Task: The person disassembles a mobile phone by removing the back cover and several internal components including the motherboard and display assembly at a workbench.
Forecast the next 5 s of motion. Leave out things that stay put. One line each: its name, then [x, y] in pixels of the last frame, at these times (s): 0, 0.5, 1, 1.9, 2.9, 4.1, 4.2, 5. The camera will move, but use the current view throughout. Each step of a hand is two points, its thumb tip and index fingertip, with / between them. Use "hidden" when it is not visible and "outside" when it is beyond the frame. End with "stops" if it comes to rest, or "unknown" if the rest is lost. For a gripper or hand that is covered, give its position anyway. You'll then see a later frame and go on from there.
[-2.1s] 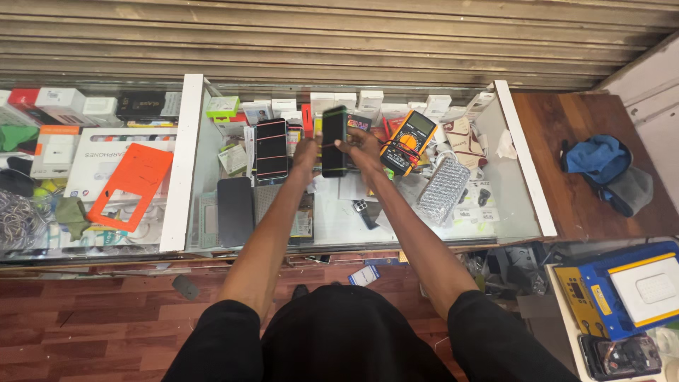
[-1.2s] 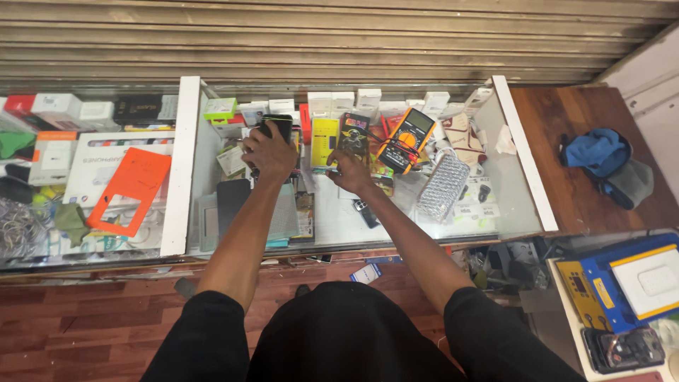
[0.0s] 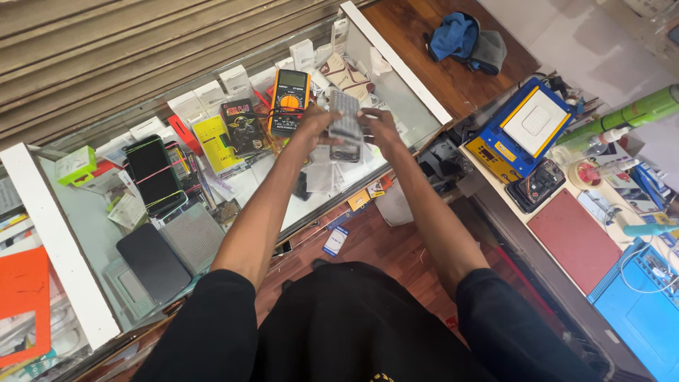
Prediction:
bubble wrap sleeve: [345, 119] [332, 95] [323, 98] [320, 114] [324, 119] [356, 133] [361, 141] [557, 311]
black smartphone body: hidden hidden [328, 125] [325, 137] [330, 143] [357, 162] [361, 168] [536, 332]
left hand: [342, 113]/[337, 119] [315, 69]/[336, 69] [306, 72]/[327, 75] [298, 78]/[308, 81] [306, 78]/[313, 83] [348, 99]/[372, 103] [356, 104]/[374, 108] [563, 271]/[571, 277]
right hand: [359, 117]/[366, 111] [355, 94]/[346, 85] [347, 142]/[343, 108] [349, 143]/[343, 124] [351, 135]/[345, 123] [365, 155]/[376, 148] [368, 162]/[380, 158] [552, 359]/[548, 350]

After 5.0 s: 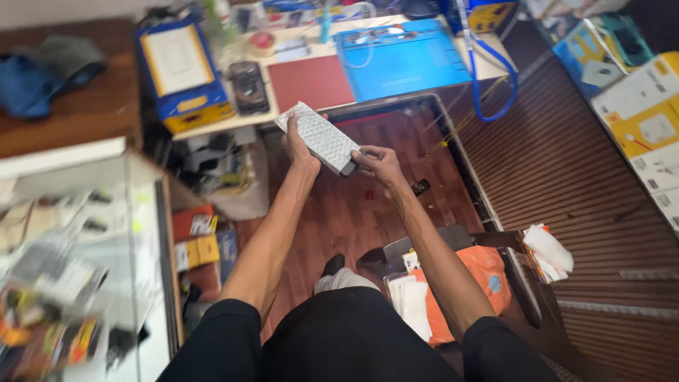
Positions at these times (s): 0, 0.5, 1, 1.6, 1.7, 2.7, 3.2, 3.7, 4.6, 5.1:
bubble wrap sleeve: [319, 136] [378, 77] [378, 46] [360, 77] [356, 89] [320, 96] stops
black smartphone body: [336, 157] [399, 101] [435, 63] [418, 70] [415, 68] [398, 81] stops
dark phone back cover: hidden [402, 104] [435, 62] [418, 69] [414, 68] [398, 80] stops
dark brown plastic armchair: [456, 292] [456, 292] [456, 292] hidden hidden hidden [486, 256] [505, 245] [444, 194] [408, 164]
left hand: [293, 116]/[303, 109] [354, 52]/[366, 51] [360, 20]/[365, 23] [374, 55]/[370, 43] [369, 66]/[363, 57] [429, 57]/[424, 62] [371, 190]/[363, 201] [375, 222]/[366, 235] [385, 119]/[378, 129] [395, 61]/[395, 53]
right hand: [356, 154]/[354, 151] [420, 100]/[416, 102] [448, 68]/[444, 66] [431, 62]/[425, 58] [428, 60]/[421, 56] [431, 50]/[426, 48] [504, 204]/[510, 203] [509, 218]/[514, 210] [454, 131]/[450, 134] [398, 47]/[400, 50]

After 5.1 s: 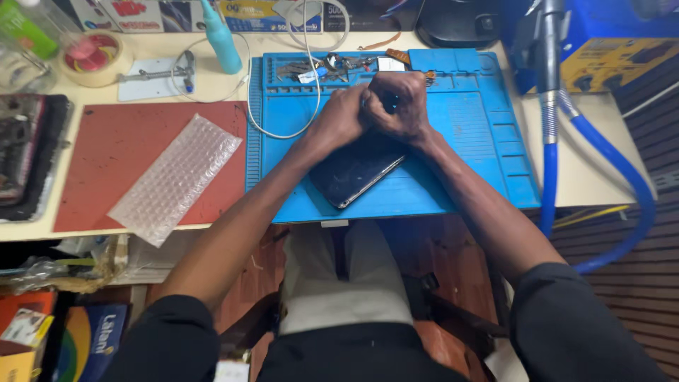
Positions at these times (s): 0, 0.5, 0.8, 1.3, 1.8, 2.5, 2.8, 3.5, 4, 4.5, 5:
left hand: [373, 109]/[374, 93] [364, 116]/[368, 98] [366, 119]/[371, 103] [357, 117]/[376, 111] [356, 121]/[375, 119] [352, 124]/[374, 116] [351, 123]/[372, 113] [353, 120]/[371, 111] [354, 125]/[374, 108] [351, 121]/[373, 105] [355, 112]/[374, 106]
right hand: [367, 91]/[373, 96] [368, 98]/[372, 102] [368, 99]/[372, 103] [370, 104]/[371, 110] [365, 105]/[369, 114] [363, 104]/[366, 114] [363, 106]/[365, 112] [361, 106]/[365, 113] [364, 111]/[369, 117] [362, 106]/[368, 113] [363, 100]/[370, 108]

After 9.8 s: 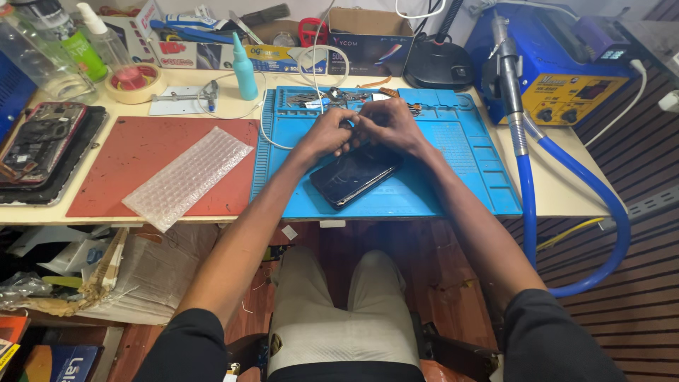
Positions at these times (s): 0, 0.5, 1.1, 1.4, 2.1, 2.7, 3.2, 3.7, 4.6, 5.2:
dark phone back cover: [355, 172] [355, 172] [351, 166] [348, 149] [360, 117] [366, 116] [366, 116] [361, 124] stops
left hand: [350, 133]/[362, 126] [390, 169]/[374, 131] [377, 174]/[361, 138] [373, 153]/[363, 115] [346, 77]/[377, 91] [344, 96]/[353, 89] [352, 93]/[359, 94] [348, 87]/[341, 108] [351, 95]/[347, 112] [348, 100]/[350, 112]
right hand: [358, 119]/[358, 125] [381, 108]/[381, 114] [380, 120]/[380, 124] [381, 116]/[381, 118] [391, 97]/[379, 105] [387, 109]/[384, 112] [383, 113]/[385, 105] [376, 125]/[375, 107] stops

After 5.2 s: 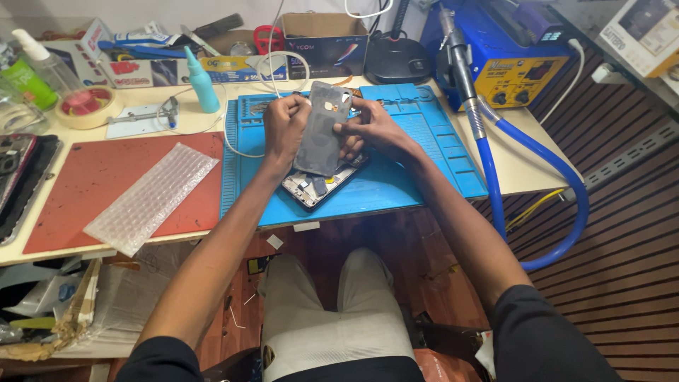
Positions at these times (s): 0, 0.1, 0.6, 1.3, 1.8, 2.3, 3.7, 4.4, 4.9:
dark phone back cover: [323, 128] [323, 129] [321, 145] [321, 151] [320, 143] [318, 144] [329, 93] [348, 73] [323, 118]
left hand: [308, 103]/[311, 114] [308, 108]/[312, 114] [276, 99]/[308, 104] [264, 96]/[303, 106] [277, 91]/[310, 104] [270, 93]/[308, 106] [242, 95]/[279, 114] [259, 85]/[285, 111] [306, 97]/[313, 92]
right hand: [336, 129]/[330, 107] [336, 128]/[331, 107] [337, 141]/[339, 136] [339, 142]/[343, 139] [337, 135]/[343, 133] [337, 139]/[340, 133] [351, 98]/[345, 94] [371, 79]/[366, 69] [342, 114]/[343, 113]

